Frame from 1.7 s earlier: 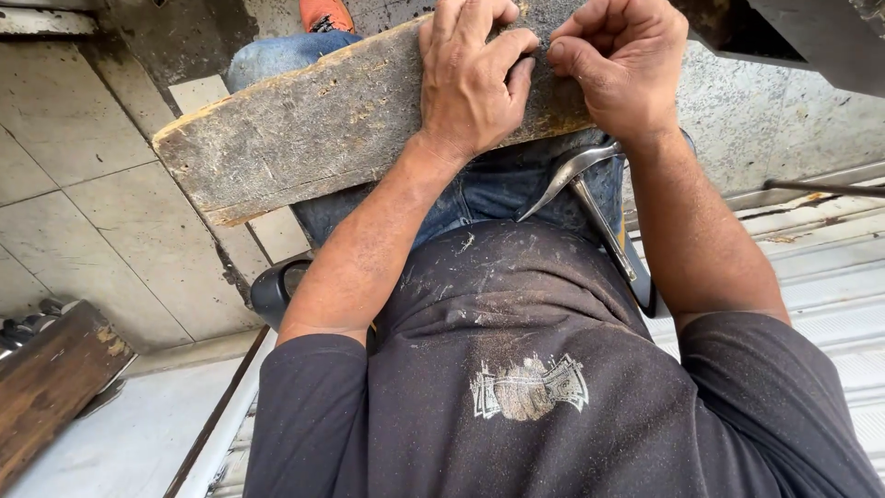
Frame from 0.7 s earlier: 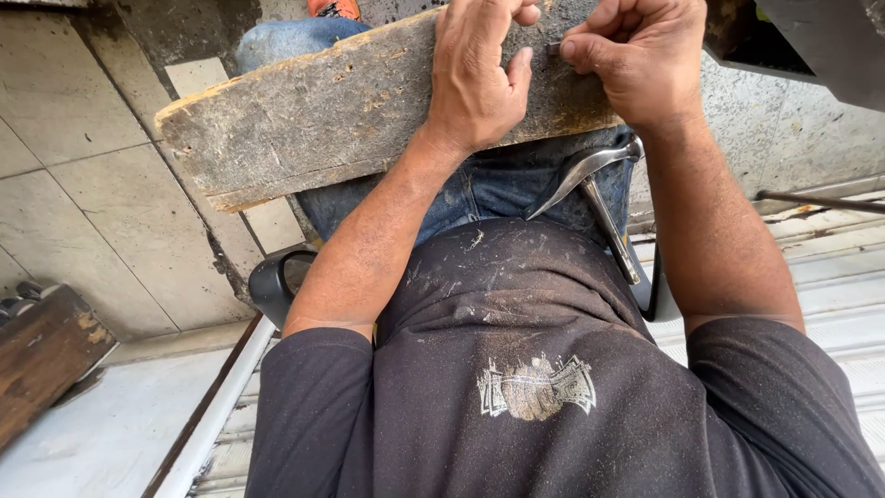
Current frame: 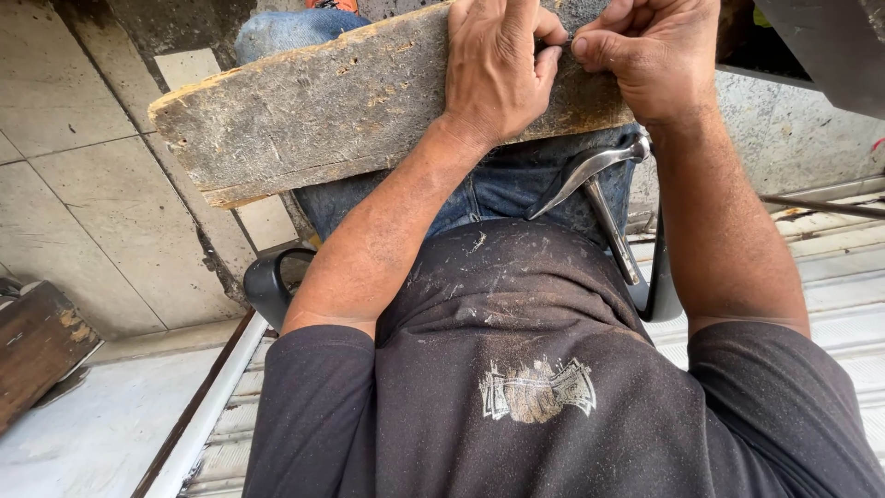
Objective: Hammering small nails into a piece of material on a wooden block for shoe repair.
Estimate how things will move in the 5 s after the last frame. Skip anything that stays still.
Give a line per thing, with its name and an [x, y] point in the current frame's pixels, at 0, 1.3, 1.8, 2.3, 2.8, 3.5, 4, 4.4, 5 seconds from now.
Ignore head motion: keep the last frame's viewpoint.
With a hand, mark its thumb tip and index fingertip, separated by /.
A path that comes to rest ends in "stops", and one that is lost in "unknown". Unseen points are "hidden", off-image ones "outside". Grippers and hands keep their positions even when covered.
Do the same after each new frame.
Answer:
steel cobbler's hammer: [592, 187] [592, 187] [592, 187] [592, 187] [627, 185] [633, 57] [640, 63] [655, 79] [648, 91]
left hand: [552, 50]/[552, 18] [549, 49]/[548, 26] [545, 60]/[550, 25] [562, 45]/[555, 10] [566, 42]/outside [559, 44]/outside [559, 41]/outside [551, 50]/outside [550, 55]/outside
right hand: [570, 45]/[604, 34] [566, 43]/[610, 35] [563, 43]/[599, 38] [562, 39]/[593, 38] [633, 227]/[633, 216] [637, 125]/[646, 72] [640, 123]/[656, 73] [645, 143]/[669, 93] [642, 146]/[648, 110]

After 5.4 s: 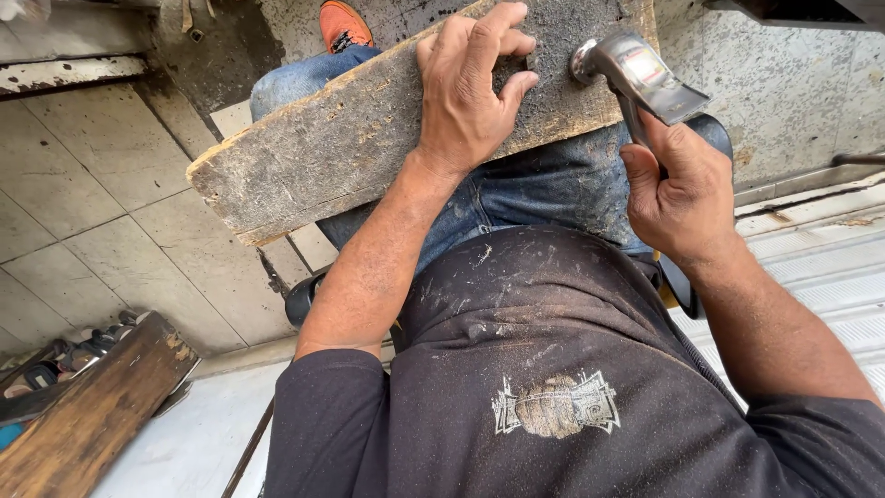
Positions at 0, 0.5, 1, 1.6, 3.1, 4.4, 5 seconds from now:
steel cobbler's hammer: [633, 94] [634, 93] [632, 92] [617, 67] [639, 97] stops
left hand: [534, 82]/[518, 11] [526, 69]/[526, 58] [523, 67]/[526, 59] [519, 62]/[517, 64] [534, 85]/[520, 61] [522, 96]/[516, 68] [513, 85]/[527, 73]
right hand: [634, 147]/[635, 112] [634, 148]/[633, 109] [635, 150]/[635, 111] [630, 131]/[620, 86] [645, 153]/[645, 114] [648, 152]/[648, 106] [648, 153]/[647, 106]

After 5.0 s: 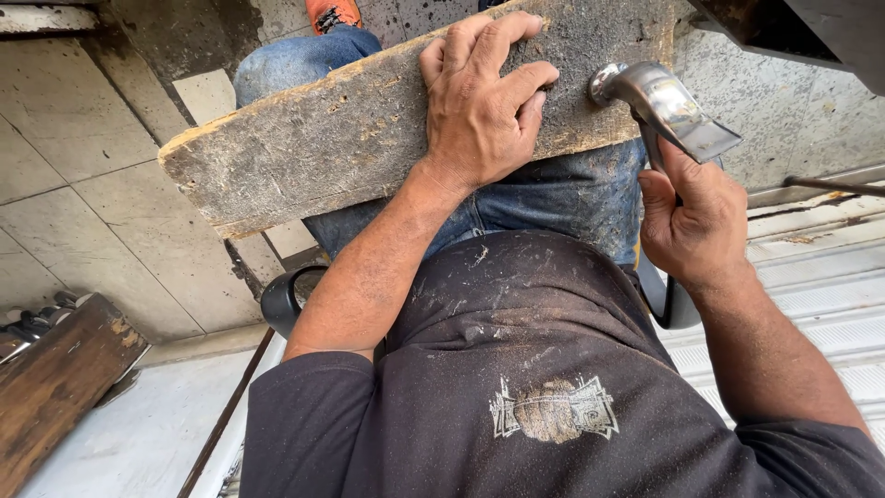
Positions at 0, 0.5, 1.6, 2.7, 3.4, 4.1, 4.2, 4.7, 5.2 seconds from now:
steel cobbler's hammer: [655, 119] [653, 120] [652, 118] [645, 116] [642, 121] [647, 110] [624, 110] [596, 197] [583, 193]
small dark heel piece: [543, 89] [544, 84] [553, 84] [544, 87] [533, 87] [534, 85] [537, 86] [546, 79] [505, 32]
left hand: [533, 96]/[550, 85] [544, 89]/[547, 83] [553, 89]/[556, 83] [549, 91]/[551, 84] [549, 79]/[543, 83] [549, 81]/[546, 77] [551, 79]/[548, 76] [547, 88]/[565, 17] [508, 50]/[497, 16]
right hand: [654, 174]/[657, 128] [652, 173]/[657, 130] [650, 175]/[654, 136] [650, 180]/[650, 141] [628, 172]/[629, 156] [635, 164]/[627, 145] [636, 162]/[626, 136] [617, 234]/[626, 215] [601, 256]/[600, 217]

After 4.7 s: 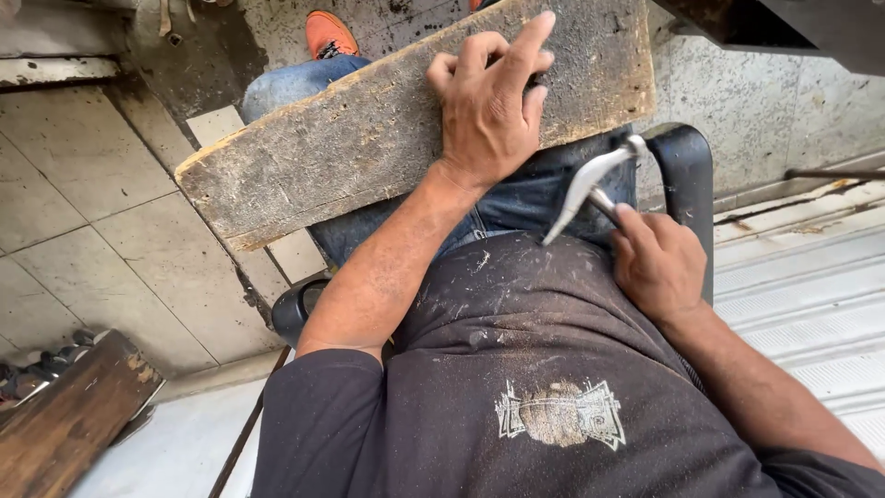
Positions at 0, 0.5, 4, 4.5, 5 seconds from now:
small dark heel piece: [534, 83] [491, 40] [565, 31] [565, 31] [554, 57]
left hand: [536, 92]/[545, 22] [495, 55]/[482, 25] [522, 98]/[510, 66] [546, 55]/[553, 17] [530, 74]/[564, 35]
right hand: [618, 230]/[624, 209] [604, 251]/[600, 213] unknown

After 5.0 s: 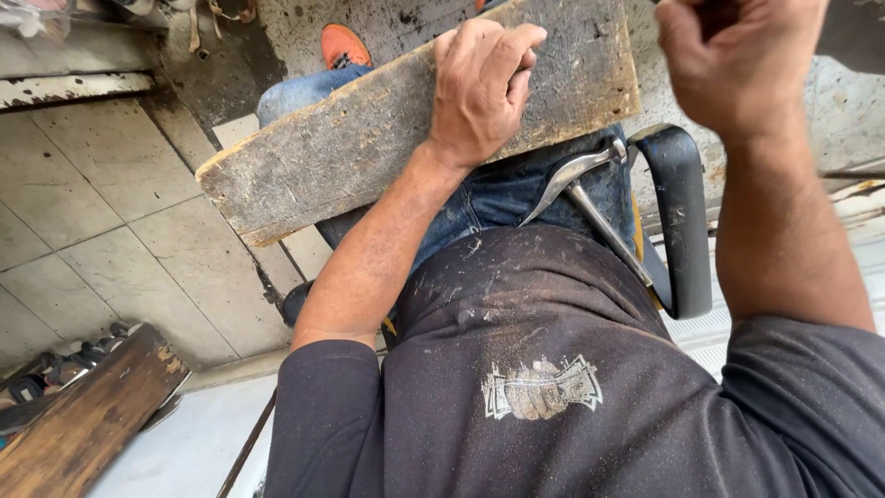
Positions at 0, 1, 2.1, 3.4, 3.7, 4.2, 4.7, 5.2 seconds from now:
small dark heel piece: [531, 54] [513, 100] stops
left hand: [512, 70]/[537, 33] [533, 111]/[521, 50] [519, 101]/[508, 42] [520, 101]/[511, 41] [514, 109]/[508, 41] [520, 99]/[505, 38] stops
right hand: outside/[697, 41] [615, 86]/[601, 101] [535, 88]/[562, 83] [536, 85]/[561, 84] [529, 87]/[555, 86] stops

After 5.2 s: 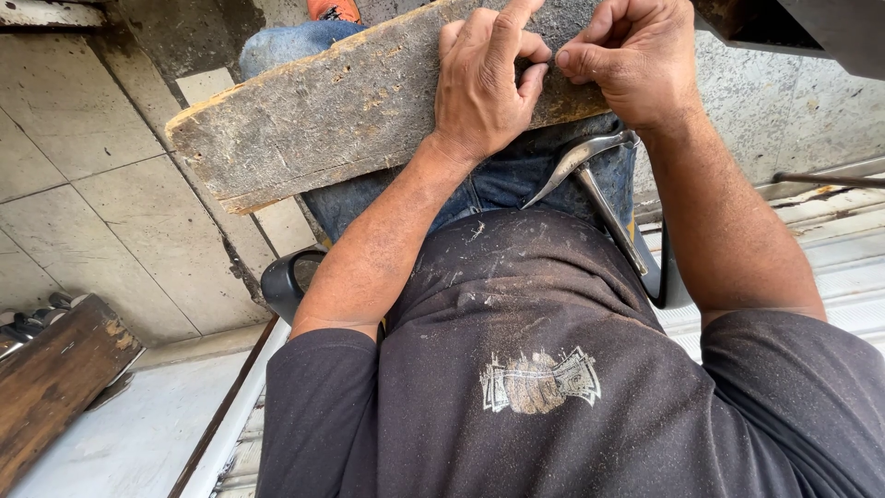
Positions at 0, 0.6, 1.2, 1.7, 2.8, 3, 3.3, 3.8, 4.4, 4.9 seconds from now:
steel cobbler's hammer: [584, 176] [584, 176] [584, 176] [584, 176] [584, 176] [584, 176] [594, 172] [627, 74] [644, 79] [639, 94]
small dark heel piece: [531, 64] [513, 56] [528, 65] [527, 65] [527, 66] [525, 64] [527, 64] [522, 59] [526, 62] [529, 62]
left hand: [539, 65]/outside [516, 70]/outside [538, 65]/outside [538, 66]/outside [540, 66]/outside [542, 63]/outside [543, 59]/outside [543, 62]/outside [541, 68]/outside [539, 71]/outside
right hand: [549, 51]/[584, 54] [550, 53]/[580, 52] [549, 53]/[580, 52] [551, 53]/[586, 54] [547, 59]/[578, 55] [576, 120]/[604, 134] [602, 211]/[611, 202] [624, 132]/[634, 136] [638, 139]/[644, 126] [634, 148]/[638, 143]

